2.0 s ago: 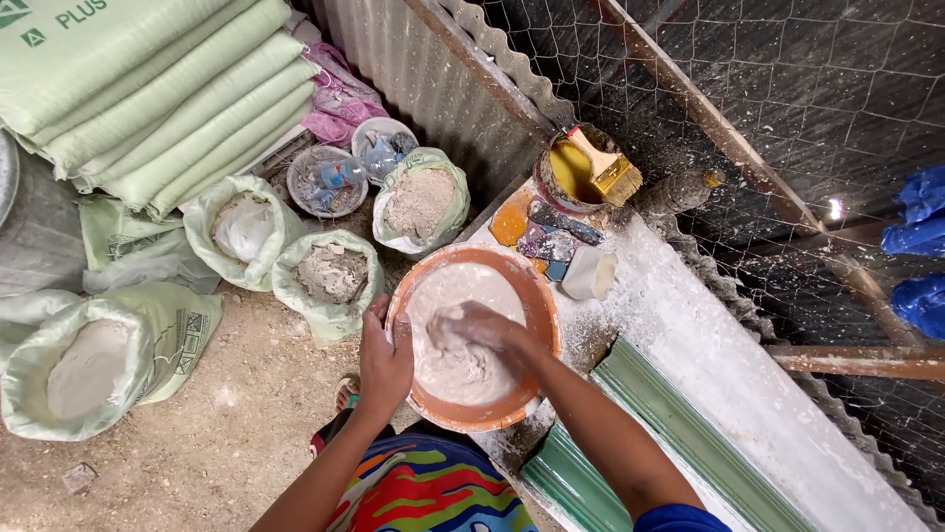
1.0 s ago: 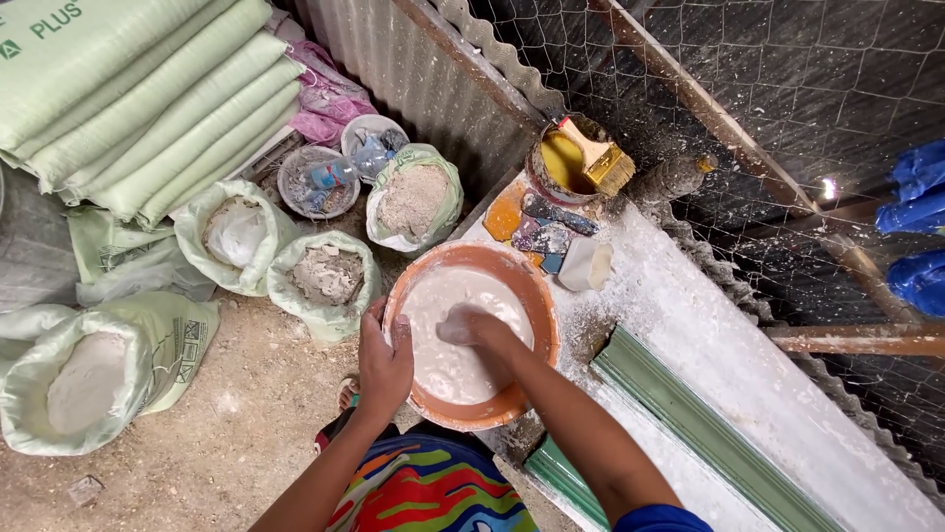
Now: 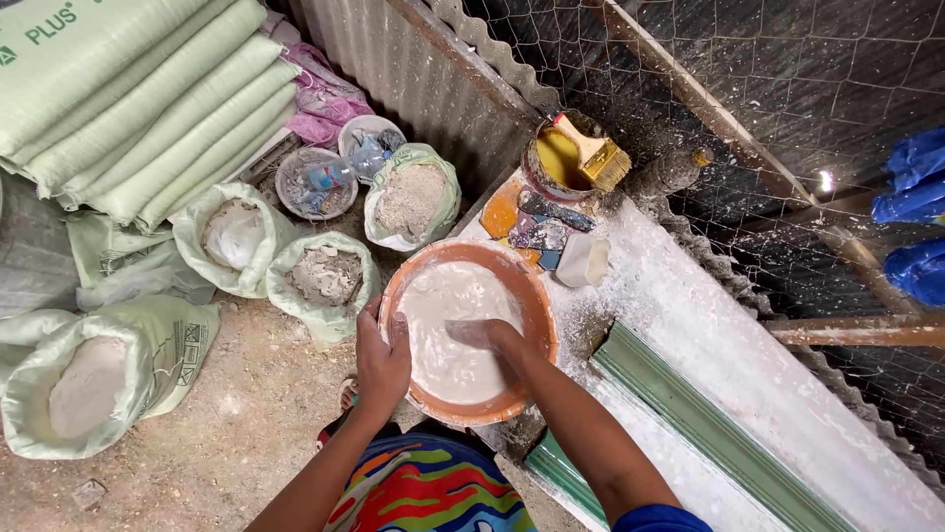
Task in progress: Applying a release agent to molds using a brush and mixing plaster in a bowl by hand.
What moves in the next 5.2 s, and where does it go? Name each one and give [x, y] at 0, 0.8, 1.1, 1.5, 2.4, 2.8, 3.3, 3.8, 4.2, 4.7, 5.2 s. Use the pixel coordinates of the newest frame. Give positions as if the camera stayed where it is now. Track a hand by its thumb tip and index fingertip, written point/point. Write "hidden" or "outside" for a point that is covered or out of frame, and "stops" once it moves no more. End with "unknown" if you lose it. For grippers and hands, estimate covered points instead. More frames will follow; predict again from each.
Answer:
right hand: [448, 329]/[447, 330] [430, 340]/[432, 339] [444, 345]/[449, 351] [424, 330]/[430, 333] [465, 356]/[467, 353] [432, 345]/[432, 343] [436, 355]/[441, 353] [427, 374]/[428, 364] [448, 364]/[445, 337] [474, 352]/[477, 354] [458, 368]/[458, 367]

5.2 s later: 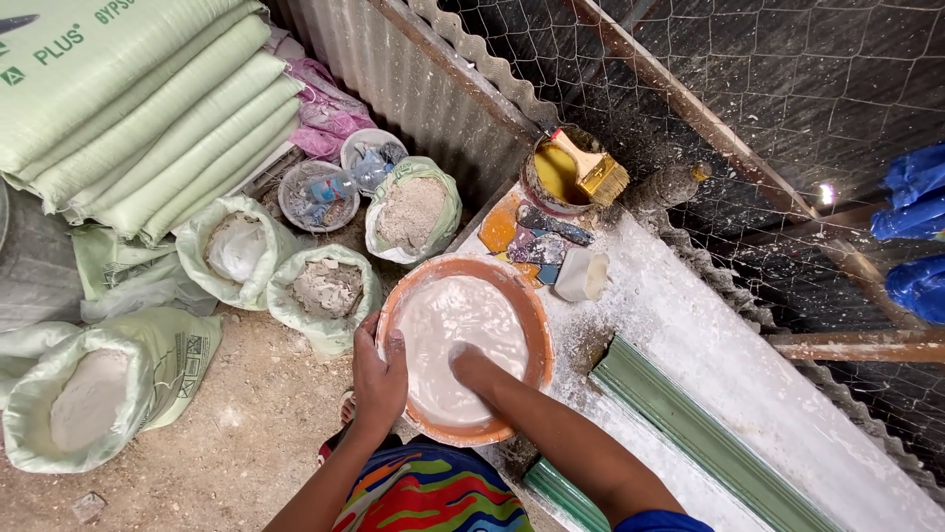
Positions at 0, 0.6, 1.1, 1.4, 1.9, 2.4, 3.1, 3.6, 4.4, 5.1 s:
right hand: [460, 377]/[460, 376] [430, 368]/[437, 375] [454, 363]/[458, 364] [462, 372]/[464, 373] [430, 347]/[439, 351] [415, 379]/[432, 359] [460, 383]/[462, 383] [443, 370]/[447, 368] [442, 390]/[441, 378] [467, 378]/[458, 374]

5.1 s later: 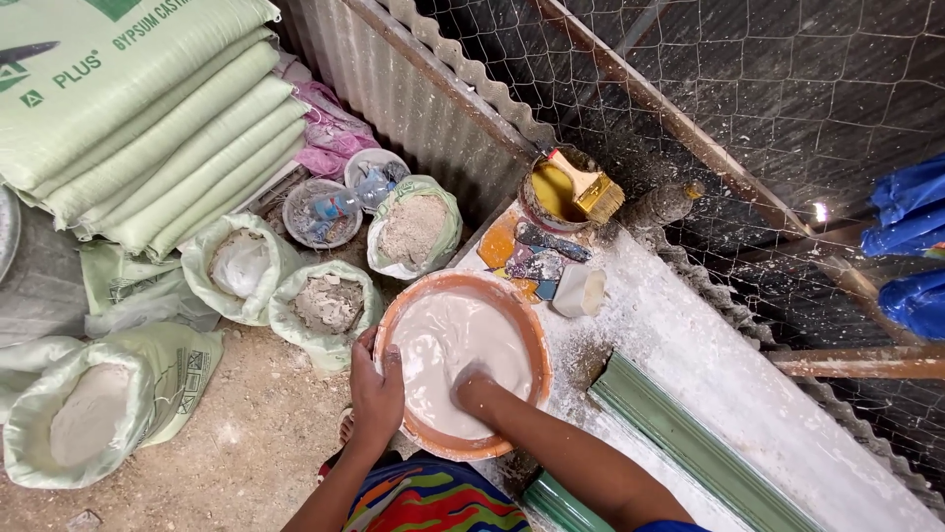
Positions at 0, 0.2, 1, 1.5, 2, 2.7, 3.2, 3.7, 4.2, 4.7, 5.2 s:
right hand: [471, 390]/[462, 386] [468, 396]/[468, 399] [437, 392]/[434, 381] [451, 400]/[446, 396] [420, 380]/[420, 377] [434, 381]/[435, 377] [466, 393]/[468, 384] [433, 350]/[447, 355] [442, 375]/[441, 382] [455, 386]/[450, 379] [442, 362]/[452, 364]

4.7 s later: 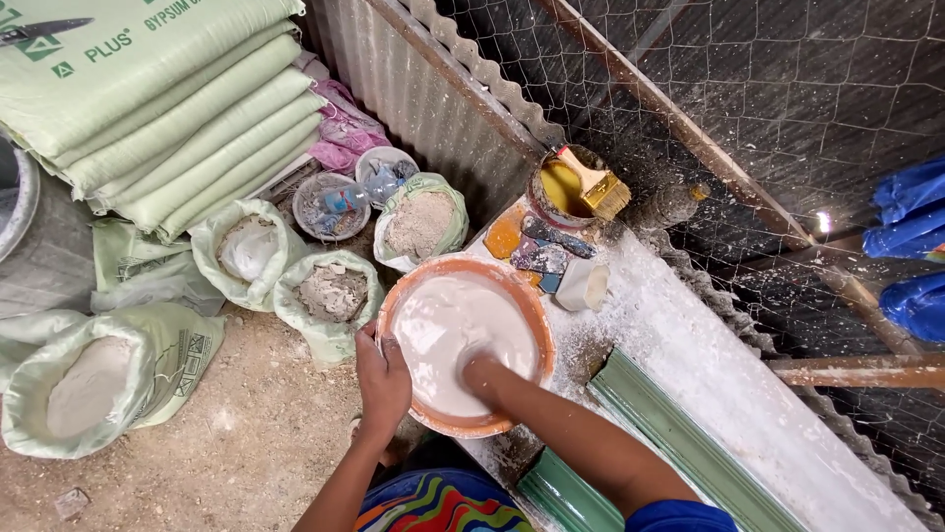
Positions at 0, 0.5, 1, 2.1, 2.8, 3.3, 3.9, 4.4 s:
right hand: [454, 381]/[449, 373] [443, 356]/[452, 359] [446, 387]/[449, 383] [448, 354]/[449, 354] [423, 346]/[422, 341] [466, 386]/[464, 378] [455, 380]/[456, 386] [445, 402]/[450, 394]

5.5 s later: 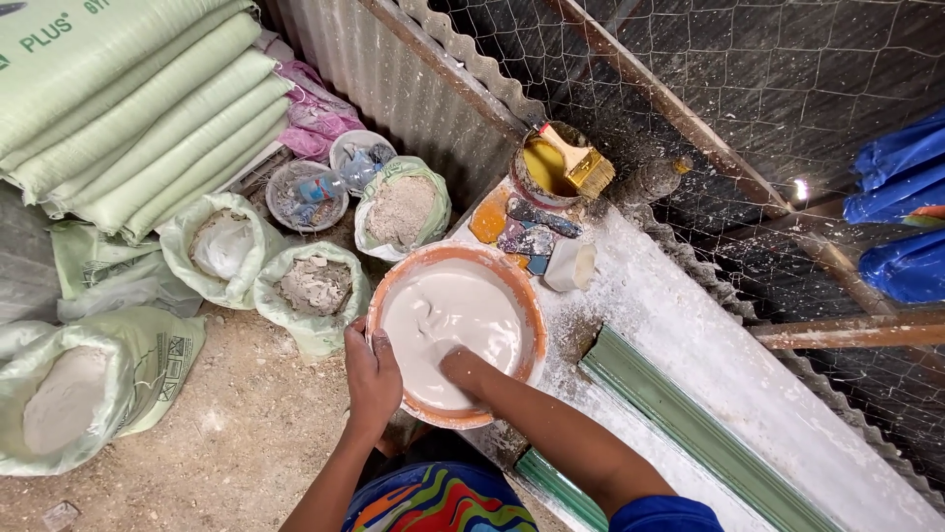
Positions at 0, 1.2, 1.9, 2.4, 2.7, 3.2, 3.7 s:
right hand: [452, 374]/[453, 376] [415, 360]/[429, 361] [420, 366]/[406, 333] [460, 376]/[459, 370] [433, 345]/[440, 342] [428, 360]/[430, 358] [450, 364]/[451, 359]

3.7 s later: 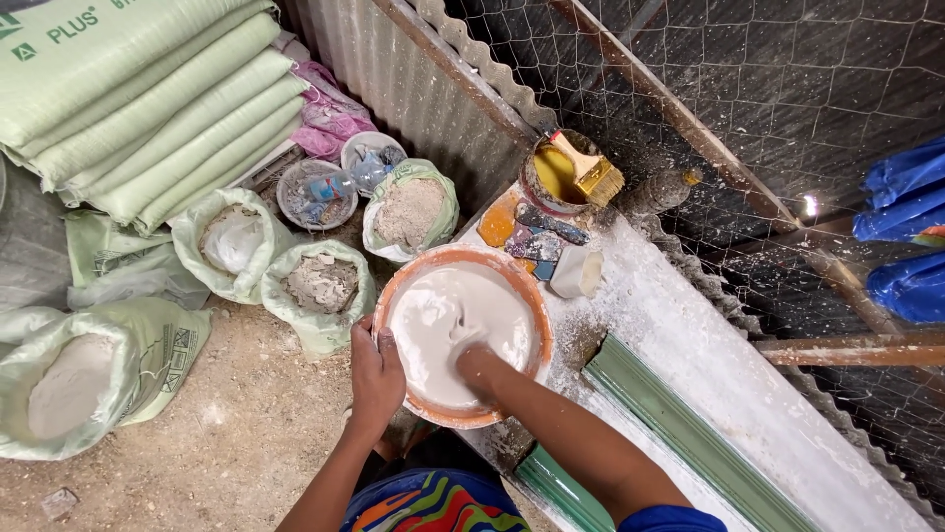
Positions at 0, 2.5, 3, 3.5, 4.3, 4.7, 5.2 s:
right hand: [454, 370]/[454, 365] [436, 342]/[416, 338] [452, 355]/[441, 341] [431, 335]/[436, 322] [414, 367]/[409, 357] [466, 349]/[477, 351] [440, 361]/[447, 373]

